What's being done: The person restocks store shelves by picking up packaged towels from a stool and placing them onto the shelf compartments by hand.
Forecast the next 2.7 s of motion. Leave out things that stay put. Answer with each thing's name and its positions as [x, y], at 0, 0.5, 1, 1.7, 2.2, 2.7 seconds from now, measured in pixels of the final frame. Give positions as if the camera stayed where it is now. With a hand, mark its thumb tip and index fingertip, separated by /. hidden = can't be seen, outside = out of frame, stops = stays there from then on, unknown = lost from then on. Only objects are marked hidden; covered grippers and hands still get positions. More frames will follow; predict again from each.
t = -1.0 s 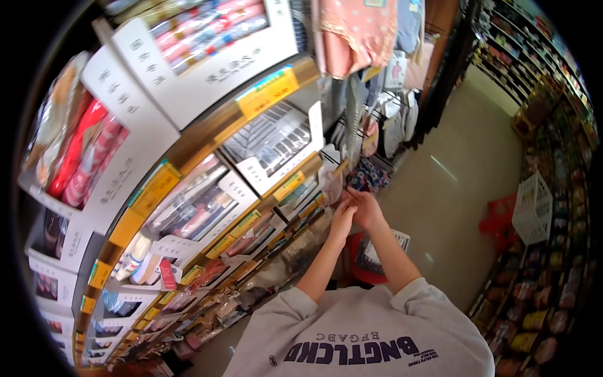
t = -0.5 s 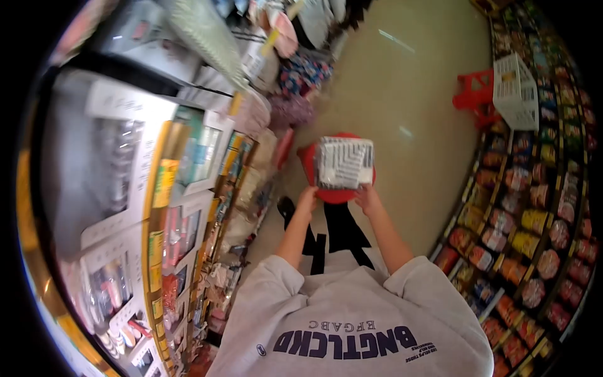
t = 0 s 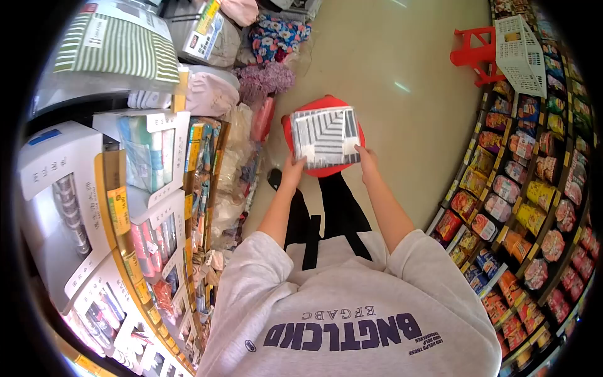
gray and white striped packaged towel: [325, 138] [302, 172] [160, 130] [69, 217] [53, 237] [53, 206]
left hand: [304, 157]/[296, 151] [283, 193]/[284, 190] [156, 247]/[141, 211] [99, 302]/[88, 277] [76, 314]/[62, 286] [64, 280]/[53, 239]
right hand: [356, 146]/[358, 147] [330, 174]/[330, 173] [210, 179]/[185, 129] [60, 217]/[61, 206] unknown

